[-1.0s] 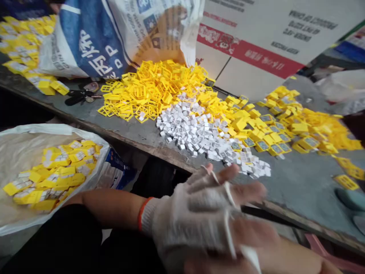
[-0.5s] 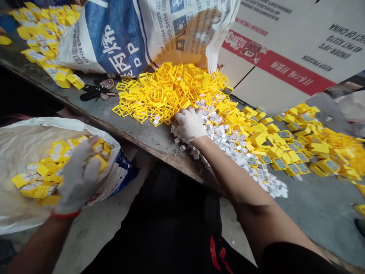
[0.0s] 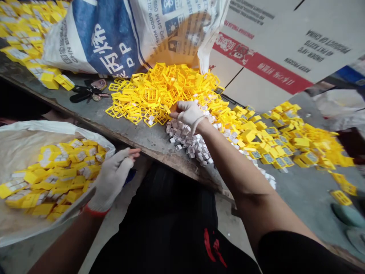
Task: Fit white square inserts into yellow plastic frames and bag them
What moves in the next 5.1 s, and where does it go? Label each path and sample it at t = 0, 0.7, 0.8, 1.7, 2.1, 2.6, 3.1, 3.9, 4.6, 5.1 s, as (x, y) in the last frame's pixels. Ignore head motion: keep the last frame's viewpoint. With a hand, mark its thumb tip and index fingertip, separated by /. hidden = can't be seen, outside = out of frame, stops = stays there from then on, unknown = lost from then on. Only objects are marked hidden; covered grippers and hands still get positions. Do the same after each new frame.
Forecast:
yellow plastic frame: (173, 110) (215, 198) (216, 195) (214, 191) (211, 191) (206, 190) (202, 187) (210, 193) (202, 193) (199, 185)
white square insert: hidden hidden hidden (228, 181) (227, 185) (203, 184) (199, 181) (206, 189) (201, 189) (196, 181)
white square insert: hidden hidden hidden hidden hidden hidden hidden (214, 188) (207, 185) (201, 183)
left hand: (135, 157)/(138, 151) (227, 202)/(210, 195) (228, 200)/(209, 191) (227, 191)/(210, 186) (215, 187)/(209, 183) (209, 183)/(204, 183) (204, 178)/(199, 181) (214, 193)/(207, 184) (209, 191)/(200, 184) (202, 179)/(193, 177)
right hand: (165, 117)/(169, 117) (242, 192)/(239, 187) (261, 191)/(256, 184) (245, 183)/(238, 174) (225, 186)/(221, 181) (230, 177)/(222, 171) (230, 171)/(227, 165) (208, 191)/(210, 185) (204, 190)/(201, 191) (220, 164)/(219, 163)

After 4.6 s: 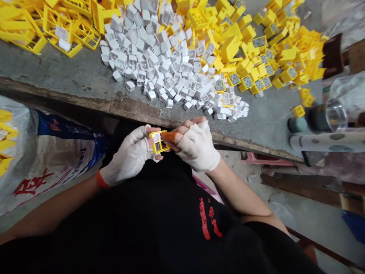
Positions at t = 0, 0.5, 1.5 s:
yellow plastic frame: (160, 142) (155, 134) (160, 138)
white square insert: (156, 138) (152, 131) (157, 134)
white square insert: (165, 132) (158, 131) (163, 134)
white square insert: hidden (186, 106) (163, 140)
left hand: (162, 137)/(158, 133) (154, 125)/(150, 127) (164, 134)/(157, 131)
right hand: (164, 138)/(163, 139) (187, 104)/(187, 104) (158, 146)/(164, 141)

